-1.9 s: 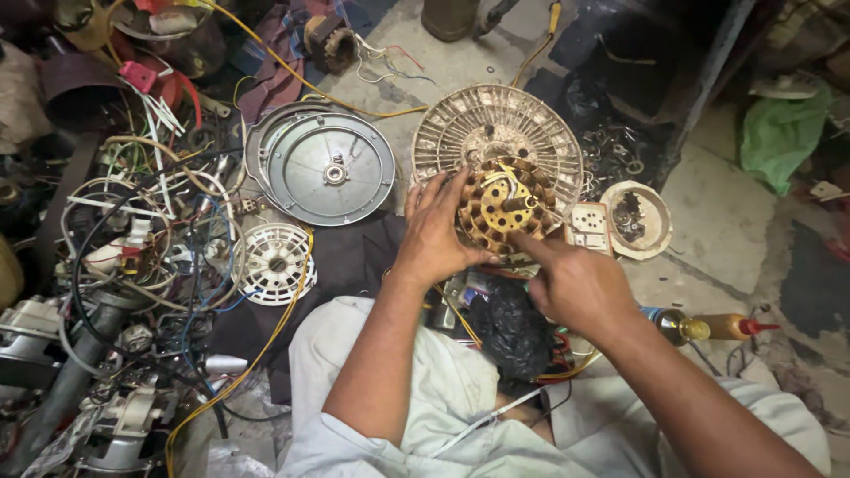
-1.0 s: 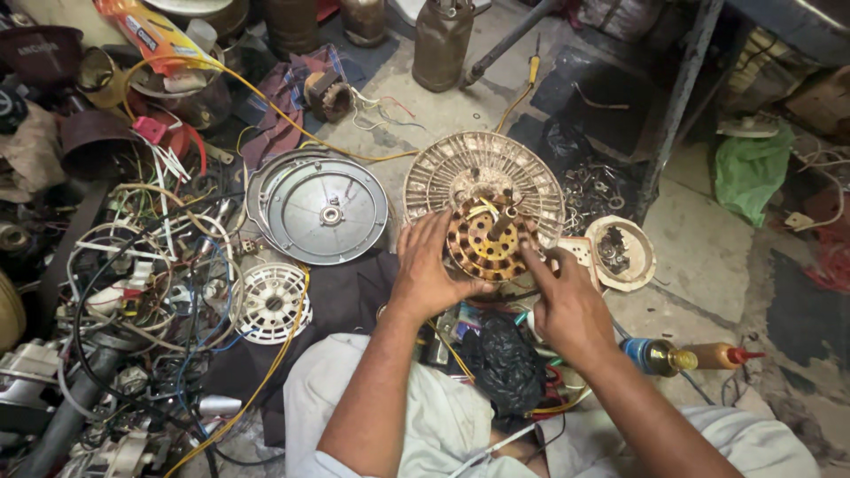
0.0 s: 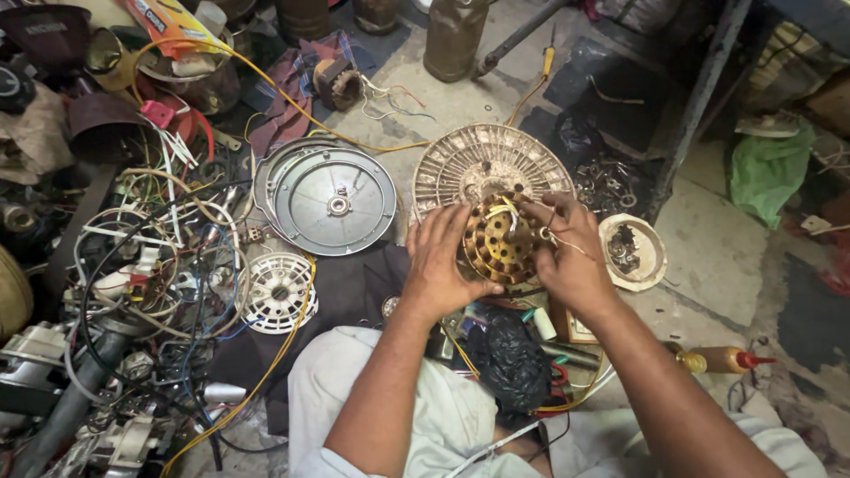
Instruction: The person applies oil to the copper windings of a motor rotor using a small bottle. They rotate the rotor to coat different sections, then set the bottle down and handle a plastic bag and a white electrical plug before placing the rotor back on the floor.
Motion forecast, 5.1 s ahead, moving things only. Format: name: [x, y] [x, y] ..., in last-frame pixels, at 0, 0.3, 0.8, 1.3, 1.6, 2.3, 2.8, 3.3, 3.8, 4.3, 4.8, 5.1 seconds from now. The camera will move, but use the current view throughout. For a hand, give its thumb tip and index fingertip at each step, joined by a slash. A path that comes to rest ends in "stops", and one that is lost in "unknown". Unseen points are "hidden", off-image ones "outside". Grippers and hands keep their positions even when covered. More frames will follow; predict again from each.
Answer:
small oil bottle with blue label: [680, 357] [680, 357] [680, 357] [675, 368] [683, 343] [574, 201] [555, 190] [559, 187] [554, 181] stops
left hand: [498, 293]/[465, 203] [497, 297]/[468, 202] [465, 283]/[452, 213] [522, 292]/[446, 220] [526, 294]/[446, 219] stops
right hand: [548, 249]/[525, 203] [564, 251]/[538, 222] [642, 388]/[657, 373] [650, 347]/[691, 372] [669, 323]/[710, 336] [589, 220]/[580, 161] [579, 193]/[558, 154] [584, 183]/[563, 151] [578, 178]/[559, 148] [569, 174]/[550, 145] [558, 172]/[548, 147] [565, 178]/[546, 151]

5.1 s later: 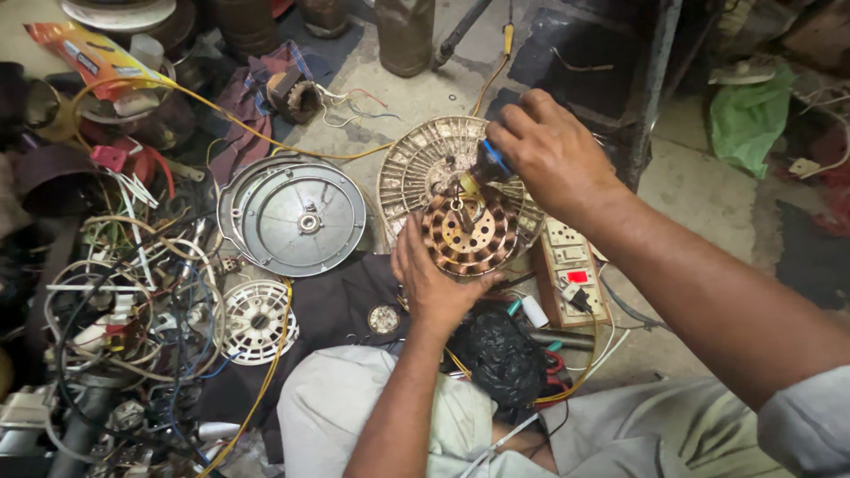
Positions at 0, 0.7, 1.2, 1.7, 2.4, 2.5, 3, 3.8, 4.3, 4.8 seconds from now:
small oil bottle with blue label: [491, 162] [486, 160] [475, 162] [472, 160] [475, 160] [475, 159] [473, 159] [502, 159] stops
right hand: [519, 154]/[496, 128] [511, 151]/[489, 126] [499, 154]/[473, 129] [498, 149]/[469, 126] [495, 149]/[473, 126] [495, 149]/[474, 125] [496, 146]/[470, 124] [530, 150]/[501, 125] [541, 149]/[506, 124] [540, 146]/[508, 118]

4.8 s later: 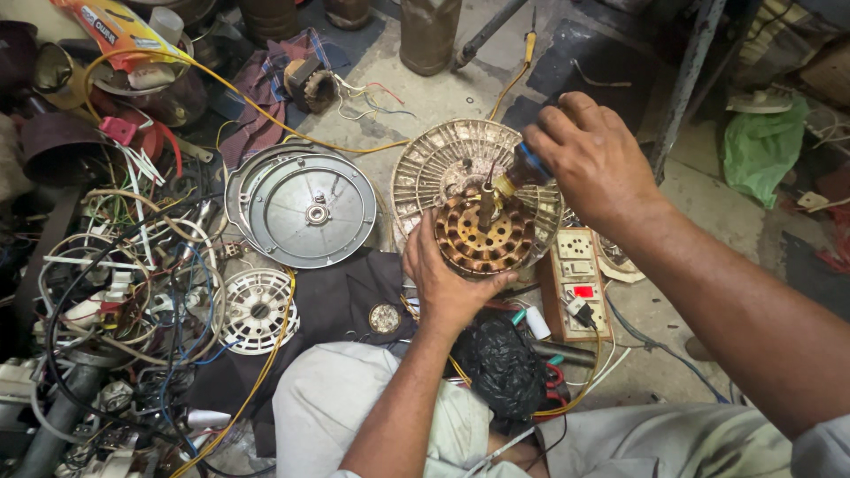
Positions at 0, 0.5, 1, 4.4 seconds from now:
copper-wound motor rotor: [485, 232] [483, 233] [476, 228] [442, 228]
small oil bottle with blue label: [529, 163] [528, 175] [592, 242] [627, 309]
left hand: [515, 278]/[426, 213] [516, 279]/[426, 212] [508, 283]/[423, 213] [706, 371]/[691, 314]
right hand: [561, 155]/[532, 125] [563, 171]/[533, 140] [566, 266]/[600, 232] outside

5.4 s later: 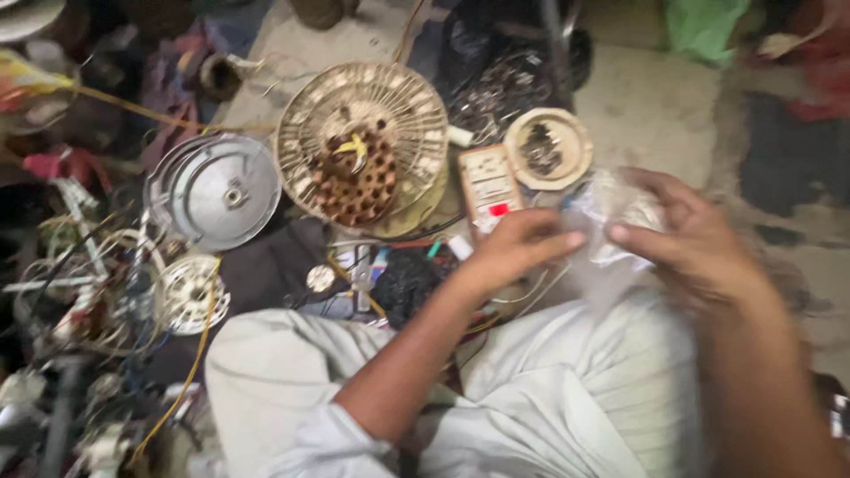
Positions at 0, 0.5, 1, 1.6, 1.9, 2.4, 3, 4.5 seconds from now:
small oil bottle with blue label: [574, 219] [571, 213] [569, 207] [569, 207] [569, 207] [569, 207] [569, 207] [573, 195]
small clear plastic bag: [615, 236] [523, 251] [507, 279] [516, 234] [510, 244] [519, 255] [526, 237] [590, 195]
left hand: [580, 240]/[576, 242] [506, 258]/[500, 240] [495, 260]/[488, 249] [489, 232]/[486, 233] [492, 232]/[493, 229] [481, 254]/[501, 246] [508, 243]/[509, 245] [581, 205]/[584, 177]
right hand: [621, 230]/[624, 178] [539, 261]/[536, 239] [551, 270]/[532, 253] [542, 247]/[537, 238] [534, 245]/[529, 244] [545, 245]/[540, 248] [536, 240]/[533, 240] [621, 181]/[623, 180]

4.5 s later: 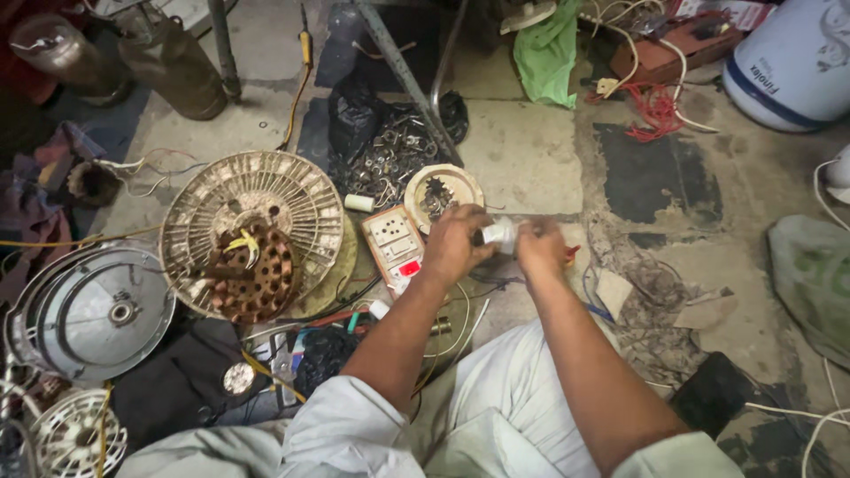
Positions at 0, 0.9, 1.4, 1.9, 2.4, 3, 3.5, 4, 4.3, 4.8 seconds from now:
small oil bottle with blue label: [486, 236] [327, 288] [403, 273] [427, 269] [437, 259] [465, 265] [484, 252] stops
small clear plastic bag: [501, 235] [332, 283] [411, 269] [439, 261] [448, 250] [477, 257] [492, 247] [491, 239] stops
white bottle cap: hidden hidden hidden hidden [397, 418] [507, 243] [505, 246] [498, 236] stops
left hand: [493, 248]/[491, 221] [336, 310]/[313, 279] [417, 289]/[399, 263] [444, 281]/[426, 254] [451, 270]/[438, 243] [476, 273]/[467, 251] [493, 260]/[488, 236] [492, 254]/[488, 227] stops
right hand: [527, 217]/[529, 215] [343, 429]/[350, 428] [328, 436]/[319, 424] [332, 443]/[330, 428] [403, 441]/[384, 403] [497, 255]/[512, 224] [502, 258]/[496, 235] [499, 248]/[488, 225] [499, 245]/[486, 226] [491, 243]/[487, 227]

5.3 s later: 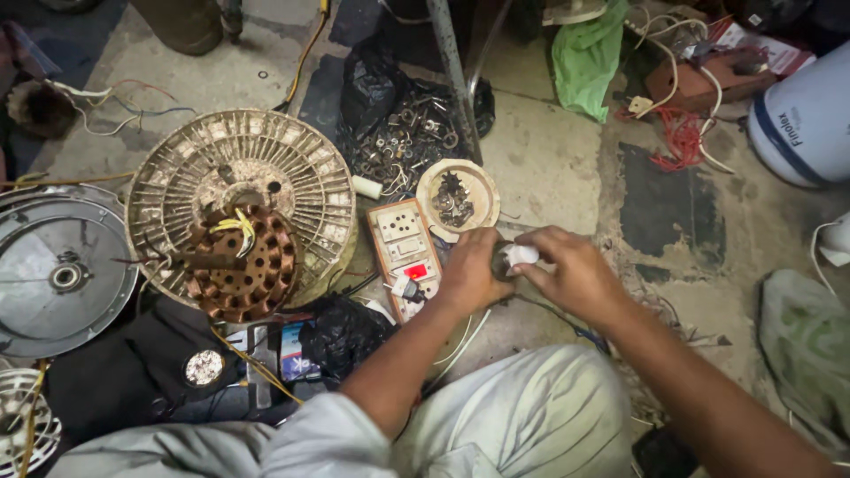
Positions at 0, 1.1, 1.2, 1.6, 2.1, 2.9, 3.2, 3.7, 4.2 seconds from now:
small oil bottle with blue label: [505, 260] [521, 450] [523, 445] outside [502, 450] [496, 434] [498, 444] [453, 445] [444, 449]
small clear plastic bag: [518, 256] [573, 458] [568, 451] outside [547, 454] [547, 453] [533, 469] [490, 456] [487, 457]
white bottle cap: [527, 254] hidden hidden outside [574, 399] [578, 386] [568, 406] [526, 404] [522, 403]
left hand: [511, 284]/[500, 242] outside/[504, 420] [505, 465]/[505, 423] outside/[488, 443] [466, 428]/[474, 419] [464, 444]/[470, 401] [475, 431]/[475, 412] [446, 441]/[434, 416] [437, 453]/[429, 426]
right hand: [517, 270]/[518, 243] [613, 424]/[551, 353] [608, 387]/[555, 335] outside/[557, 424] [588, 354]/[527, 344] [582, 408]/[583, 369] [569, 437]/[573, 406] [525, 428]/[523, 401] [522, 435]/[520, 412]

